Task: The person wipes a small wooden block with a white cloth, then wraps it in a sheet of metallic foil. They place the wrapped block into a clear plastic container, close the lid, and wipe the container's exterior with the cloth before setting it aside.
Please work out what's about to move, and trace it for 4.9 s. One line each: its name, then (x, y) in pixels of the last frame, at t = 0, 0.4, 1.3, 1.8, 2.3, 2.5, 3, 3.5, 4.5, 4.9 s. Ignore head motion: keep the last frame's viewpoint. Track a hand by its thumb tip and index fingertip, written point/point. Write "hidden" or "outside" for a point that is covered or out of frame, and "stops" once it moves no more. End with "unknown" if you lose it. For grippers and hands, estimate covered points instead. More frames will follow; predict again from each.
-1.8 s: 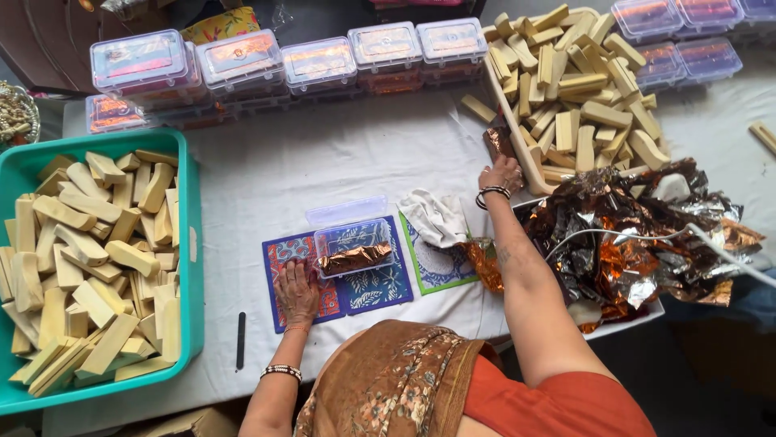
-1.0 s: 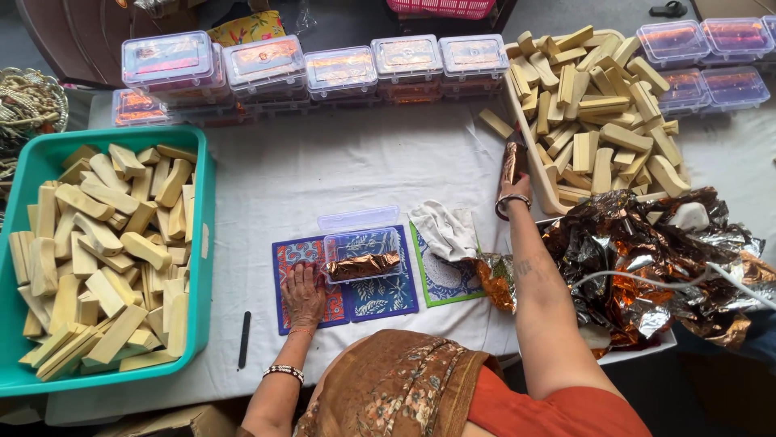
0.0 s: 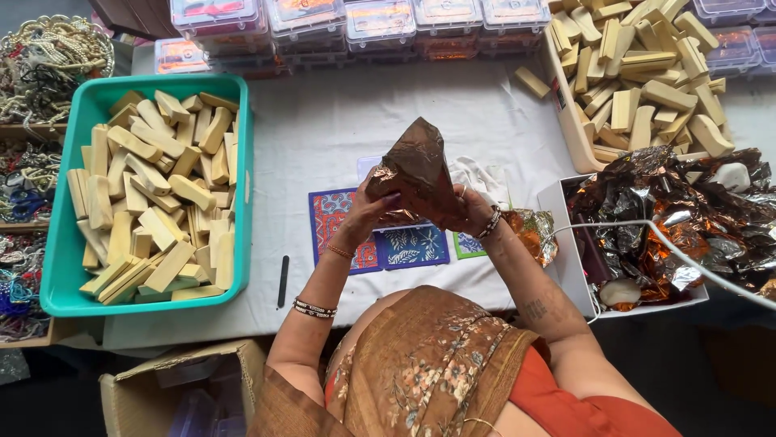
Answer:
folded copper-brown foil sheet: (417, 174) (406, 182) (402, 197) (400, 201) (395, 204) (401, 204) (399, 208) (397, 212) (394, 200) (398, 202)
left hand: (400, 199)/(399, 176) (389, 200)/(388, 173) (390, 207)/(389, 190) (385, 207)/(380, 189) (373, 206)/(376, 201) (370, 209)/(376, 199) (383, 214)/(378, 205) (382, 211)/(376, 206) (377, 196)/(369, 193) (378, 198)/(371, 193)
right hand: (466, 187)/(425, 192) (446, 190)/(422, 193) (431, 197)/(420, 197) (437, 199)/(425, 198) (419, 228)/(421, 197) (424, 216)/(421, 199) (426, 204)/(421, 203) (417, 204)/(418, 199) (406, 199)/(418, 198) (421, 212)/(422, 202)

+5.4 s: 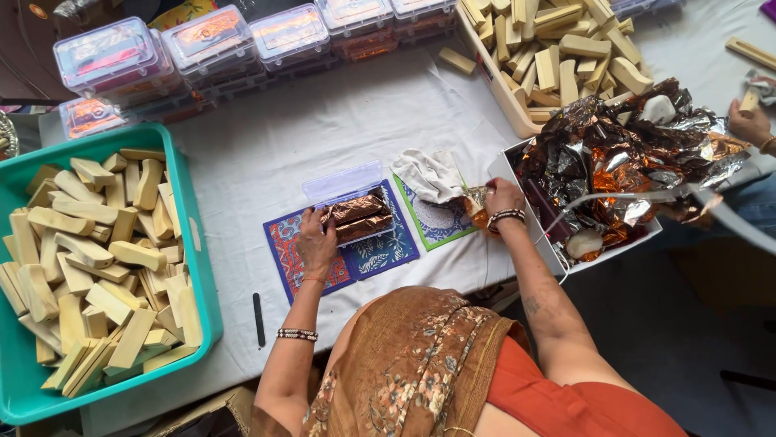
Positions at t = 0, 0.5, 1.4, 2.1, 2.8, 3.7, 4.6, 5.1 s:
clear plastic container with hinged lid: (354, 212) (354, 212) (354, 212) (334, 236) (336, 231) (344, 223) (297, 179) (299, 178)
crumpled orange and silver foil piece: (479, 206) (478, 208) (478, 212) (472, 227) stops
left hand: (332, 220)/(324, 212) (320, 233)/(316, 226) (340, 184)/(320, 161) (358, 258)/(342, 234) (350, 238)/(345, 228) (345, 226)/(330, 223) (314, 176)/(284, 159) (308, 177)/(289, 162)
right hand: (493, 186)/(492, 180) (486, 206)/(491, 194) (490, 190)/(487, 184) (396, 310)/(398, 314) (383, 218)/(388, 194) (392, 215)/(394, 208) (387, 148)/(381, 152) (384, 145)/(378, 145)

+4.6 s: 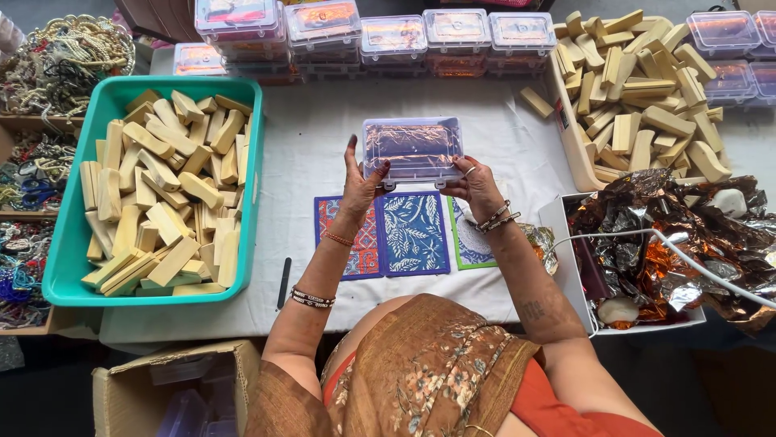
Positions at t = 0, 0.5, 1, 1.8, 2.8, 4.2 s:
clear plastic container with hinged lid: (412, 151) (408, 154) (404, 160) (402, 219) (391, 226) (392, 228)
white cloth: (470, 215) (470, 215) (470, 215) (473, 191) (412, 197) (411, 203)
left hand: (387, 163)/(360, 142) (379, 163)/(362, 146) (377, 170)/(359, 153) (378, 225)/(371, 221) (380, 232)/(374, 231) (383, 230)/(375, 230)
right hand: (458, 158)/(449, 161) (456, 154)/(447, 154) (442, 171)/(457, 144) (461, 209)/(463, 188) (405, 210)/(411, 186) (400, 210)/(404, 187)

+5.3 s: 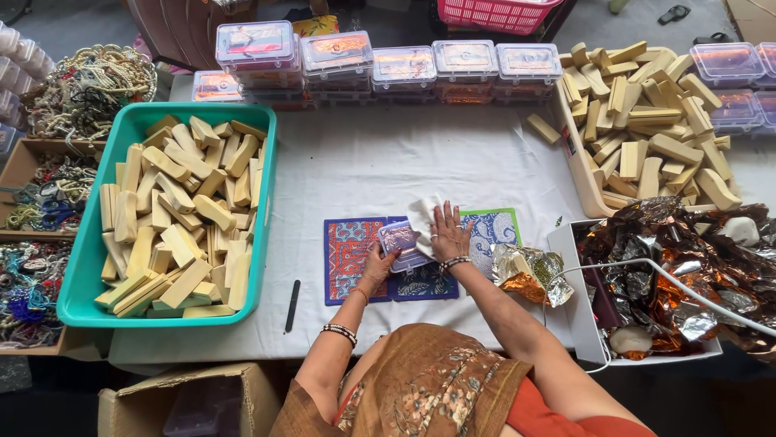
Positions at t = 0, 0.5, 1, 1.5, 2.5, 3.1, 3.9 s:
clear plastic container with hinged lid: (406, 244) (419, 239) (426, 238) (405, 240) (411, 226) (408, 229) (421, 229)
white cloth: (427, 220) (388, 227) (390, 235) (430, 216) (435, 201) (424, 195) (454, 209)
left hand: (399, 249)/(395, 244) (395, 246)/(390, 246) (400, 250)/(392, 247) (397, 244)/(391, 241) (400, 228)/(397, 223) stops
right hand: (432, 225)/(437, 204) (391, 238)/(388, 215) (395, 249)/(391, 225) (429, 223)/(434, 200) (432, 212)/(439, 188) (417, 209)/(422, 186) (454, 195)/(449, 203)

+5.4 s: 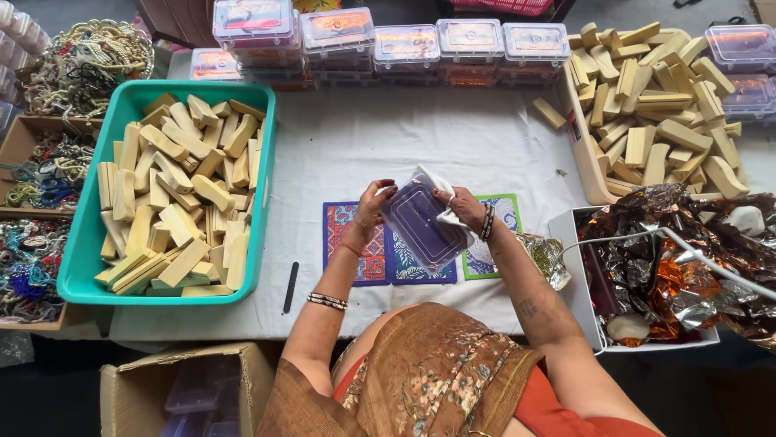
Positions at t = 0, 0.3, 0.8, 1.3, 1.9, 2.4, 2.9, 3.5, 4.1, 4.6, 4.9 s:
clear plastic container with hinged lid: (426, 223) (420, 216) (421, 218) (408, 223) (405, 225) (405, 229) (426, 223) (408, 226) (419, 215) (429, 208) (411, 209)
white cloth: (441, 194) (446, 168) (384, 211) (418, 201) (428, 198) (409, 194) (403, 204) (446, 197) (462, 196) (464, 165) (443, 206)
left hand: (388, 185)/(390, 181) (397, 193)/(401, 189) (388, 225)/(386, 214) (397, 230)/(392, 224) (397, 227)/(392, 222) (392, 226)/(390, 218) (398, 232)/(398, 229) (400, 228)/(394, 222) (402, 217)/(396, 210) (403, 215)/(400, 209) (408, 218)/(409, 214)
right hand: (438, 190)/(431, 201) (455, 164)/(449, 177) (383, 233)/(380, 209) (407, 226)/(413, 196) (417, 212)/(426, 187) (392, 221)/(394, 193) (387, 232)/(387, 206) (429, 218)/(441, 193) (451, 195)/(448, 196) (459, 181)/(455, 179) (434, 204)/(430, 202)

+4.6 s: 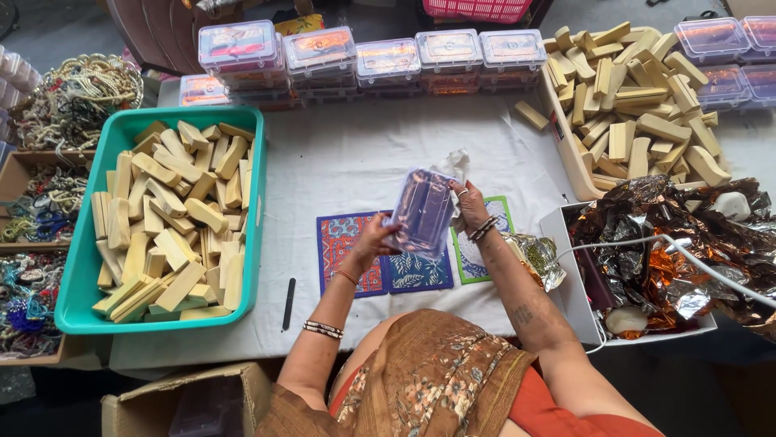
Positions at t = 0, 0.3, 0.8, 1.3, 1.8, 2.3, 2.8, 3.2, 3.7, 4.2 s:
clear plastic container with hinged lid: (423, 214) (406, 215) (414, 223) (418, 214) (409, 203) (406, 196) (413, 156) (414, 71) (401, 47) (404, 42)
white cloth: (453, 169) (436, 209) (439, 194) (396, 206) (480, 194) (500, 202) (500, 202) (500, 202) hidden hidden
left hand: (398, 222)/(395, 216) (403, 224)/(404, 220) (384, 219)/(386, 218) (389, 227)/(388, 218) (396, 221)/(389, 211) (382, 207)/(383, 201) (375, 234)/(359, 212) stops
right hand: (451, 185)/(447, 183) (428, 209)/(424, 207) (440, 198)/(435, 195) (384, 239)/(383, 207) (490, 191)/(491, 189) (449, 191)/(439, 199) (451, 164)/(444, 166) (443, 75)/(441, 79) (427, 51)/(439, 58) (346, 68)/(343, 43)

